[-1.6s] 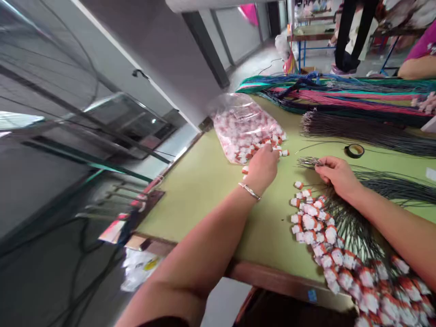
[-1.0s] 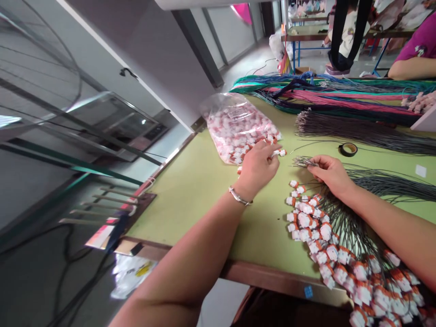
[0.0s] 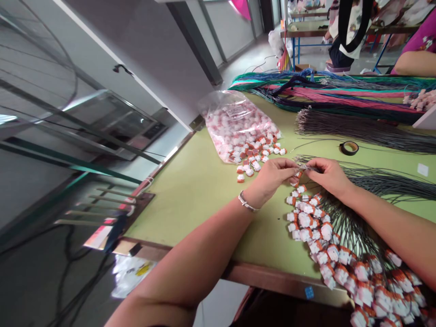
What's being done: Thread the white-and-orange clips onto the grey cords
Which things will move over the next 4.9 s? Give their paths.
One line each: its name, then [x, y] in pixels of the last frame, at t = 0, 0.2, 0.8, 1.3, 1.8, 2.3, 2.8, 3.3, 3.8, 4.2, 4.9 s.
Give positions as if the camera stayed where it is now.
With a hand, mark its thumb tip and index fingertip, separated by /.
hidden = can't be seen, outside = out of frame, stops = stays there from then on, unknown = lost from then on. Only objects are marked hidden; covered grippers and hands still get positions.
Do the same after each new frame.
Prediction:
white-and-orange clip: [299, 173] [300, 174] [294, 169] [299, 171] [304, 175] [305, 174] [305, 194] hidden hidden hidden hidden
white-and-orange clip: hidden hidden hidden hidden hidden hidden [284, 151] [283, 151] [293, 153] [300, 165] [305, 171]
left hand: [299, 171]/[299, 170] [301, 172]/[301, 172] [292, 168]/[296, 165] [299, 173]/[300, 168] [306, 175]/[303, 171] [306, 174]/[304, 171] [308, 192]/[307, 189] [285, 151]/[286, 151] [290, 154]/[295, 155] [297, 168]/[297, 164] [304, 175]/[301, 172]
right hand: [305, 173]/[305, 173] [306, 169]/[308, 170] [309, 168]/[312, 173] [310, 171]/[311, 172] [307, 173]/[308, 175] [309, 174]/[310, 175] [313, 160]/[316, 167] [312, 166]/[315, 169] [314, 168]/[317, 169] [313, 169]/[317, 172] [312, 173]/[314, 176]

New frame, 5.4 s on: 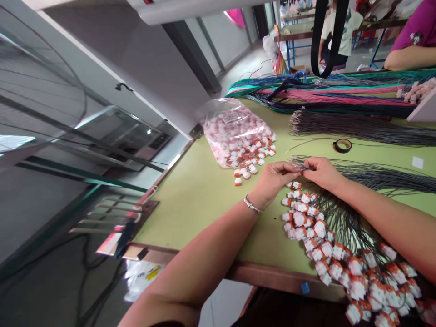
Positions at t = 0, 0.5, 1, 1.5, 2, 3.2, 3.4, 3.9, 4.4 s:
white-and-orange clip: [300, 173] [298, 172] [301, 199] hidden hidden hidden hidden hidden hidden
white-and-orange clip: hidden hidden hidden [263, 160] [289, 168] [291, 167] [291, 167] [293, 172] [295, 172]
left hand: [300, 176]/[297, 175] [299, 175]/[294, 172] [302, 195]/[306, 198] [265, 161]/[262, 161] [290, 172]/[294, 163] [289, 167]/[292, 164] [289, 167]/[292, 165] [294, 169]/[291, 171] [296, 168]/[293, 171]
right hand: [303, 174]/[306, 176] [302, 172]/[303, 174] [303, 162]/[306, 164] [303, 166]/[305, 168] [304, 168]/[306, 170] [304, 172]/[305, 172] [304, 173]/[305, 173] stops

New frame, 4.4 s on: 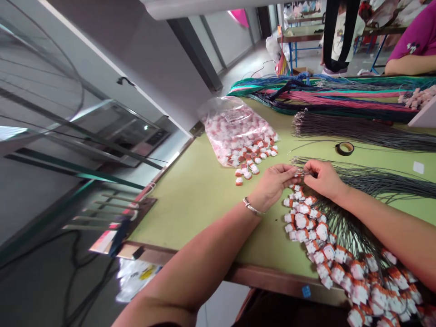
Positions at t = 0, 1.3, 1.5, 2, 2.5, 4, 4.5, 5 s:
white-and-orange clip: hidden [257, 157] [286, 166] [295, 169] [296, 171] [303, 174] [302, 174] [304, 196]
left hand: [299, 170]/[296, 172] [260, 156]/[264, 151] [285, 165]/[289, 161] [293, 170]/[297, 165] [294, 171]/[297, 167] [304, 174]/[302, 172] [302, 174]/[301, 172] [306, 193]/[309, 193]
right hand: [306, 177]/[307, 178] [307, 169]/[308, 171] [307, 171]/[308, 171] [305, 170]/[306, 172] [305, 170]/[308, 176] [307, 173]/[308, 174] [308, 175]/[308, 175] [308, 165]/[311, 169]

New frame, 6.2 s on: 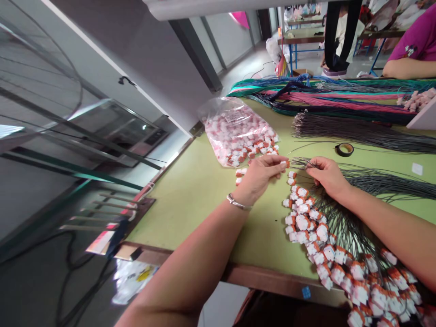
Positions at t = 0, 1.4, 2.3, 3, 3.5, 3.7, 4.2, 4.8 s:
white-and-orange clip: [285, 163] [302, 170] [301, 172] [290, 172] [290, 172] hidden hidden hidden
white-and-orange clip: hidden hidden hidden hidden [264, 150] [287, 167] [295, 169] [297, 172]
left hand: [288, 166]/[288, 162] [303, 176]/[300, 176] [301, 175]/[296, 172] [284, 171]/[289, 171] [266, 156]/[268, 150] [289, 168]/[289, 163] [292, 171]/[293, 165] [297, 172]/[295, 170]

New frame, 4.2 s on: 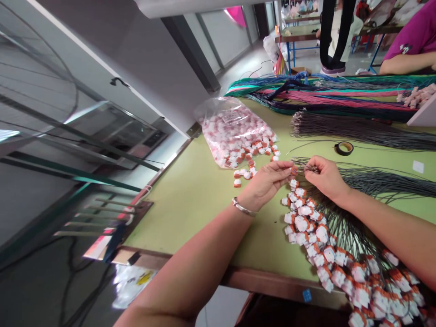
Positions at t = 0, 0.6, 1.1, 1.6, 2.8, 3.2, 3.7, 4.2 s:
white-and-orange clip: hidden hidden hidden hidden [292, 168] [294, 170] [297, 172] [299, 173]
left hand: [291, 172]/[292, 165] [296, 173]/[294, 170] [299, 173]/[297, 171] [301, 174]/[299, 172] [290, 170]/[294, 164] [290, 173]/[295, 166] [295, 174]/[295, 169] [300, 174]/[301, 172]

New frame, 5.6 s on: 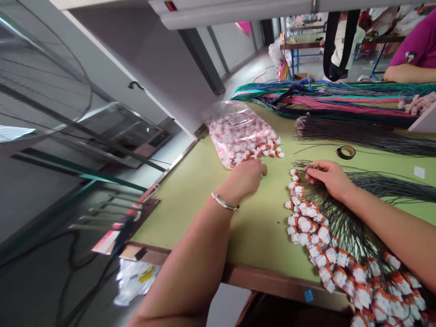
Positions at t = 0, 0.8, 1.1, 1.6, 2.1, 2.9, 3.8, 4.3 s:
white-and-orange clip: [262, 173] [296, 175] [295, 176] [294, 173] [297, 175] [299, 178] [299, 177] [300, 174]
left hand: [260, 177]/[268, 178] [301, 176]/[299, 177] [296, 172]/[297, 173] [292, 172]/[293, 170] [298, 178]/[294, 175] [300, 178]/[297, 175] stops
right hand: [307, 170]/[305, 171] [304, 175]/[306, 178] [307, 176]/[307, 178] stops

